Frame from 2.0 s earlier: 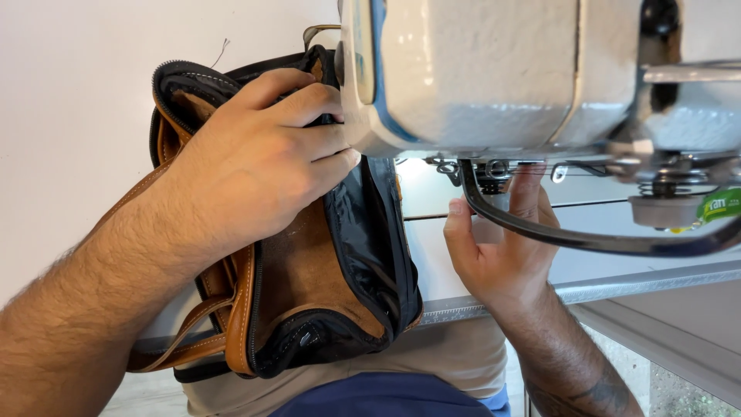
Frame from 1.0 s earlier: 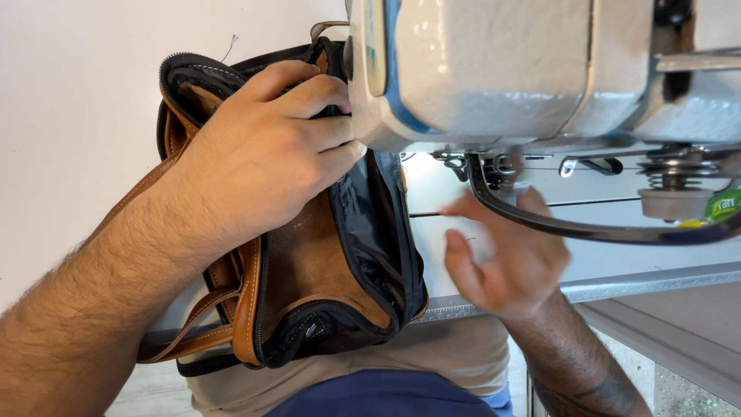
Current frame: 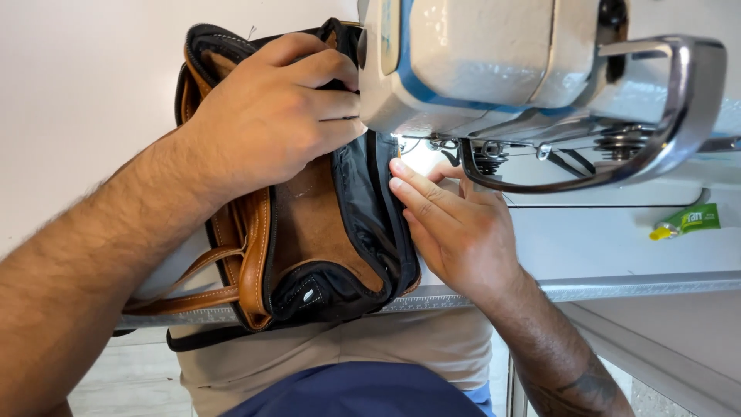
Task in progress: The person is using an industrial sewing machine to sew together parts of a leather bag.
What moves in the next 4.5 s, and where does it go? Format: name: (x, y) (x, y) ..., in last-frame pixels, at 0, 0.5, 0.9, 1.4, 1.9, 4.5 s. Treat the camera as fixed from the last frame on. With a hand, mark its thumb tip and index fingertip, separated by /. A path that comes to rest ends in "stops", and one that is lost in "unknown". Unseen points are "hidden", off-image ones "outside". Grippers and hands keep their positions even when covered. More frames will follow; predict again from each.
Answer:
brown leather bag with black lining: (299, 195) (299, 180) (299, 169) (300, 168) (302, 167) (145, 389)
left hand: (360, 114)/(342, 126) (357, 91)/(355, 98) (355, 82)/(348, 95) (355, 79)/(334, 98) (351, 77)/(335, 95) (198, 308)/(203, 293)
right hand: (410, 201)/(394, 181) (420, 195)/(389, 174) (419, 198)/(385, 172) (457, 210)/(451, 181) (461, 212)/(458, 182) outside

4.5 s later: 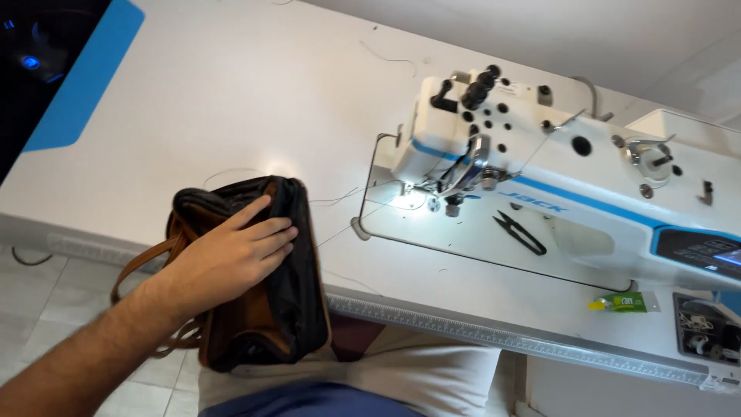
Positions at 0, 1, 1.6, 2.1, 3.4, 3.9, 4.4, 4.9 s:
black thread snips: (521, 233) hidden (345, 236) (382, 247) (314, 216) (340, 223) (375, 260) (320, 270)
loose black thread: (336, 199) hidden hidden (339, 186) (329, 179) (323, 168) (304, 160) (304, 160)
left hand: (287, 254)/(290, 248) (344, 230)/(359, 210) (353, 221)/(373, 188) (327, 163)/(338, 143) (299, 191)/(294, 181) (272, 147)/(284, 134) (318, 273)/(313, 280) (310, 279)/(308, 294)
right hand: (666, 282)/(676, 266) (406, 257)/(397, 250) (323, 231)/(338, 233) (371, 235)/(369, 241) (301, 211)/(308, 212) (328, 215)/(329, 221) (362, 251)/(365, 251) (314, 275)/(325, 258)

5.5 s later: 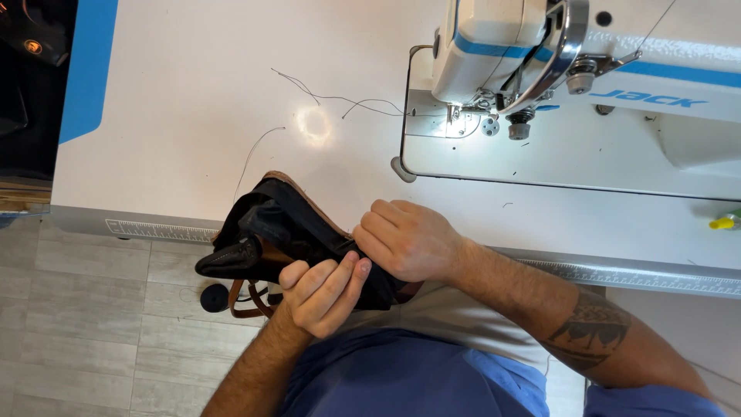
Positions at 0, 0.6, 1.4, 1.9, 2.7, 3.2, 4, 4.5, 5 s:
brown leather bag with black lining: (295, 241) (296, 249) (283, 263) (261, 315) (345, 297) (322, 355) outside outside outside
black thread snips: (351, 244) (344, 253) (562, 180) stops
black binding tape strip: hidden hidden (334, 328) (247, 312) stops
left hand: (350, 261)/(366, 261) (347, 269)/(363, 266) (338, 346)/(342, 344) (192, 378)/(194, 366) (252, 334)/(278, 314) (170, 335)/(128, 319) outside outside outside
right hand: (356, 242)/(364, 234) (352, 246)/(362, 242) (345, 286)/(355, 239) (338, 293)/(318, 277) (493, 332)/(516, 284) (483, 310)/(498, 278) (514, 361)/(526, 340) (486, 390)/(496, 341) (490, 374)/(458, 358)

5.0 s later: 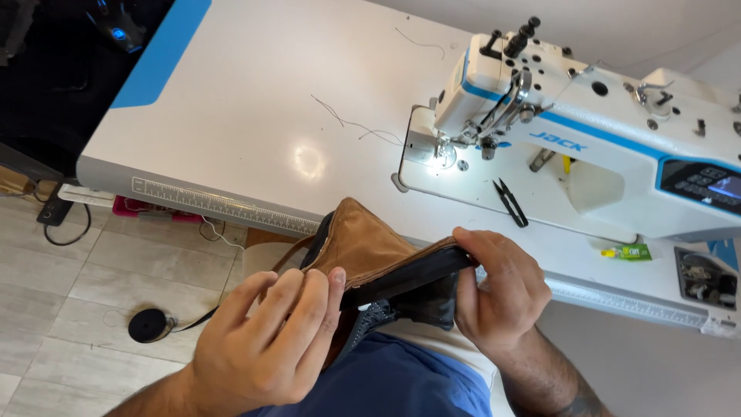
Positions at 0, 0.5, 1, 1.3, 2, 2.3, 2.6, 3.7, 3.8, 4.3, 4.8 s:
brown leather bag with black lining: (376, 272) (353, 270) (366, 355) (368, 340) (389, 332) (418, 336) (424, 334) (412, 330) (411, 328) (395, 341) (384, 346)
left hand: (345, 282)/(337, 277) (267, 271)/(271, 269) (308, 316)/(314, 324) (315, 312)/(319, 310) (352, 294)/(358, 286) (388, 300)/(407, 288) (414, 309)/(424, 288) (410, 323)/(414, 325) (410, 323)/(410, 326) (409, 345)/(408, 354) (411, 348)/(417, 337)
right hand: (479, 252)/(463, 233) (454, 274)/(448, 258) (444, 339)/(433, 328) (423, 360)/(416, 356) (478, 325)/(470, 318) (458, 325)/(456, 298) (429, 313)/(430, 302) (440, 321)/(438, 322) (438, 325)/(436, 327) (429, 356)/(434, 364) (426, 347)/(422, 345)

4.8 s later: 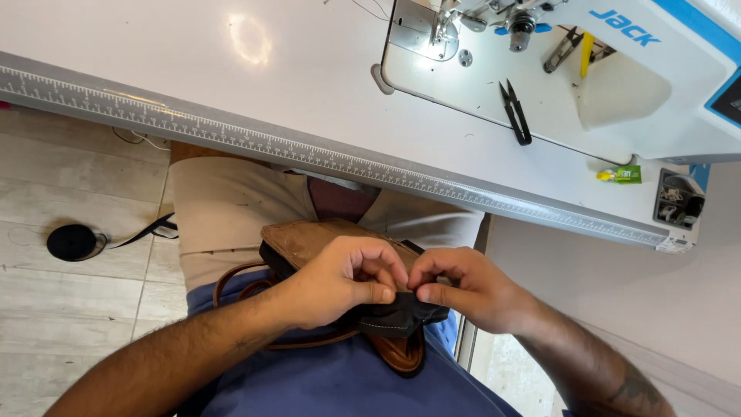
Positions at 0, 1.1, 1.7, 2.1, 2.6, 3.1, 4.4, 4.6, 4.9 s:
brown leather bag with black lining: (365, 295) (382, 309) (398, 287) (296, 323) (275, 281) (288, 292) (313, 289) (322, 280) (329, 286)
left hand: (397, 297)/(404, 284) (315, 301)/(334, 279) (272, 242)/(290, 207) (276, 297)/(295, 264) (259, 270)/(271, 235) (281, 257)/(293, 221) (299, 230)/(309, 224) (301, 233)/(311, 226) (306, 245)/(325, 236)
right hand: (416, 298)/(410, 293) (484, 278)/(473, 285) (540, 274)/(525, 278) (417, 272)/(407, 272) (285, 285)/(289, 258) (296, 254)/(299, 243) (326, 260)/(321, 227) (332, 246)/(317, 226) (338, 237)/(336, 239)

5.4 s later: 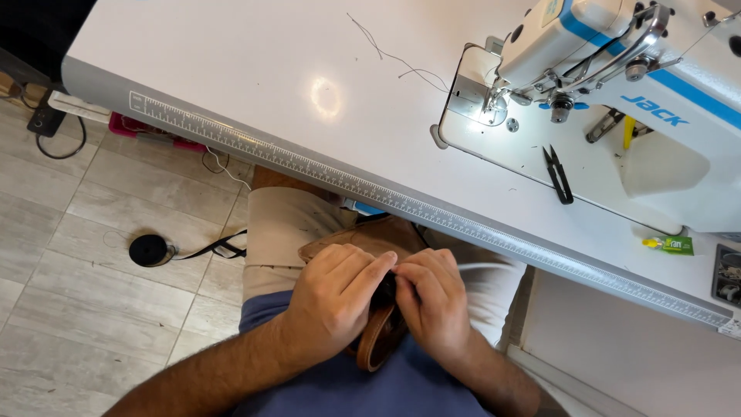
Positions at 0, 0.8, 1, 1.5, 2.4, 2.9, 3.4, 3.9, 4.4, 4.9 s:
brown leather bag with black lining: (377, 284) (366, 286) (360, 283) (358, 284) (374, 280) (414, 278) (411, 258) (401, 275) (384, 271) (373, 279)
left hand: (376, 267)/(392, 255) (367, 302)/(377, 295) (366, 321)/(368, 308) (367, 315)/(367, 297) (312, 250)/(314, 226) (378, 230)/(380, 218) (406, 244)/(405, 223) (407, 254)/(418, 245) (418, 254)/(425, 246) (384, 294)/(399, 284)
right hand: (398, 272)/(396, 274) (383, 300)/(386, 309) (376, 311)/(385, 326) (381, 299)/(383, 304) (446, 272)/(445, 275) (483, 275)/(466, 267) (425, 244)/(424, 237) (425, 256)/(424, 251) (421, 254)/(419, 256) (405, 296)/(407, 304)

